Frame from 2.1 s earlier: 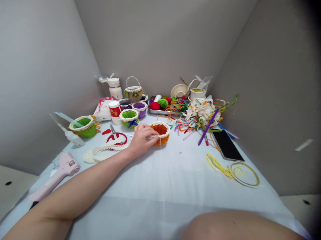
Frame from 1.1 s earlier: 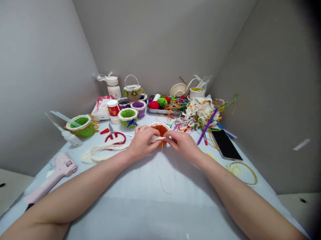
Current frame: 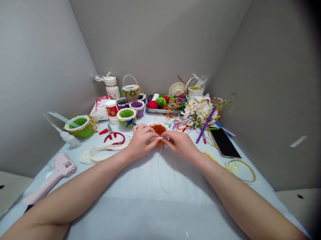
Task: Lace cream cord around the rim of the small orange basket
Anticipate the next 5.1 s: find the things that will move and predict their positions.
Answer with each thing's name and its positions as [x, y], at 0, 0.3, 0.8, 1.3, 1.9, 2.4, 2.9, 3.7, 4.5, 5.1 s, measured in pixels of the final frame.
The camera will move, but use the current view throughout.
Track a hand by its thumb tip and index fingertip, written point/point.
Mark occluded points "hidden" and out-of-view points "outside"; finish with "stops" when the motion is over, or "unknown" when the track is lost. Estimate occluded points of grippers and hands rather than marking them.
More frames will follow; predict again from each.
thin cream cord: [160, 173] [160, 174] [159, 175] [159, 175] [159, 175] [158, 175] [159, 173] [167, 162] [172, 155] [177, 148]
right hand: [162, 139]/[161, 140] [163, 139]/[161, 140] [173, 141]/[169, 142] [167, 140]/[166, 142] [166, 141]/[165, 143] [166, 141]/[165, 143] [164, 141]/[164, 145] [164, 137]/[164, 139] unknown

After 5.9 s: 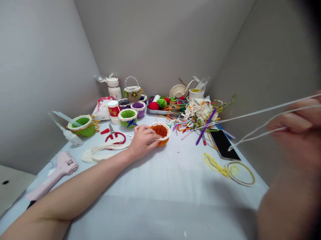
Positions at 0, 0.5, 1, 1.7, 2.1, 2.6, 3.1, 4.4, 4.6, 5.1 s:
thin cream cord: [215, 133] [193, 160] [185, 161] [185, 162] [185, 162] [184, 163] [188, 159] [182, 154] [179, 154] [176, 153]

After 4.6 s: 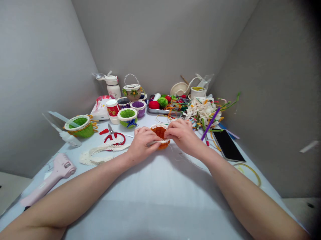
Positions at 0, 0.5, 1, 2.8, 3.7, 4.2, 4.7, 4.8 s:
thin cream cord: [182, 157] [178, 156] [173, 156] hidden [163, 176] stops
right hand: [167, 133]/[165, 139] [163, 135]/[161, 141] [163, 141]/[158, 142] unknown

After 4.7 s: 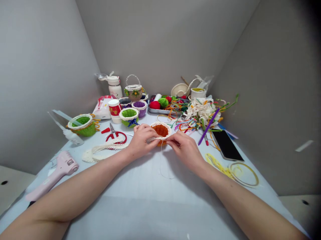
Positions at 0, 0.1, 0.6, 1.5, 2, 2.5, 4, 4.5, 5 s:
thin cream cord: [161, 172] [161, 172] [161, 172] [161, 172] [161, 172] [162, 171] [170, 149] [192, 143] [223, 134]
right hand: [169, 141]/[167, 144] [169, 141]/[167, 144] [169, 140]/[167, 142] [169, 141]/[167, 143] [168, 142]/[166, 144] [163, 139]/[171, 140] [167, 137]/[164, 136] unknown

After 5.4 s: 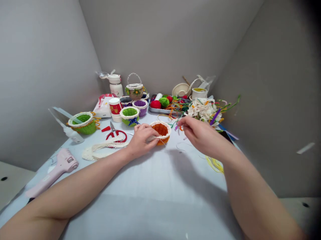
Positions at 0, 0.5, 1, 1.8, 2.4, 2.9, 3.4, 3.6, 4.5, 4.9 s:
thin cream cord: [182, 144] [176, 148] [177, 147] [183, 145] [178, 149] [171, 158] [169, 171] [168, 176] [158, 179] [159, 170]
right hand: [185, 127]/[178, 127] [168, 130]/[164, 135] [167, 131]/[165, 136] [164, 132]/[164, 136] [165, 132]/[156, 130] [152, 148]/[151, 152] unknown

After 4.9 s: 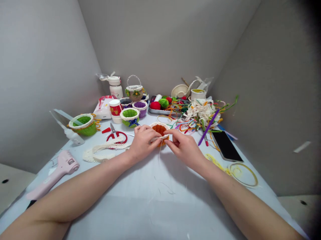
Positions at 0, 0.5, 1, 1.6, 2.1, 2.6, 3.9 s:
left hand: [162, 138]/[161, 138] [157, 139]/[159, 133] [151, 135]/[155, 135] [156, 137]/[156, 136] [157, 139]/[157, 135] [158, 137]/[156, 138] [159, 138]/[160, 137]

